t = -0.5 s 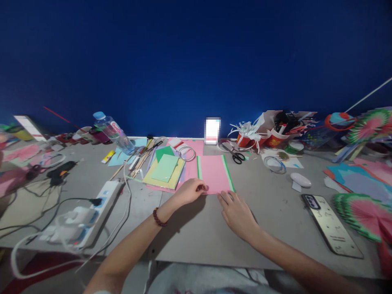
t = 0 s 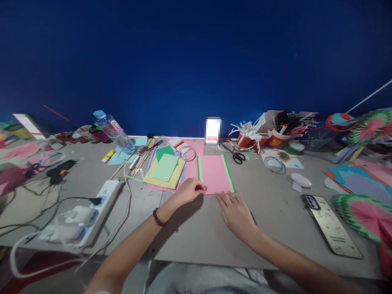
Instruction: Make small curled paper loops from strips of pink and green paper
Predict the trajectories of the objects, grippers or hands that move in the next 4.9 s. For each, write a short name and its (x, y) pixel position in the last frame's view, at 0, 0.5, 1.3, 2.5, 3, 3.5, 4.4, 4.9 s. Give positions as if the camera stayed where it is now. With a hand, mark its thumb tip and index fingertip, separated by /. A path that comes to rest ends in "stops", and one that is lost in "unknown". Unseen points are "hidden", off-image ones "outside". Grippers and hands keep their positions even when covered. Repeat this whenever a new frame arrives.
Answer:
left hand: (203, 191)/(206, 193) (202, 191)/(206, 193) (203, 193)/(209, 194) (201, 195)/(207, 185) (202, 189)/(204, 190) (201, 185)/(203, 185) (204, 191)/(206, 184) (202, 190)/(203, 191)
right hand: (224, 207)/(217, 195) (223, 206)/(215, 194) (223, 206)/(215, 194) (231, 194)/(224, 192) (230, 192)/(228, 188) (236, 185)/(232, 185) (235, 190)/(231, 191) (233, 191)/(228, 193)

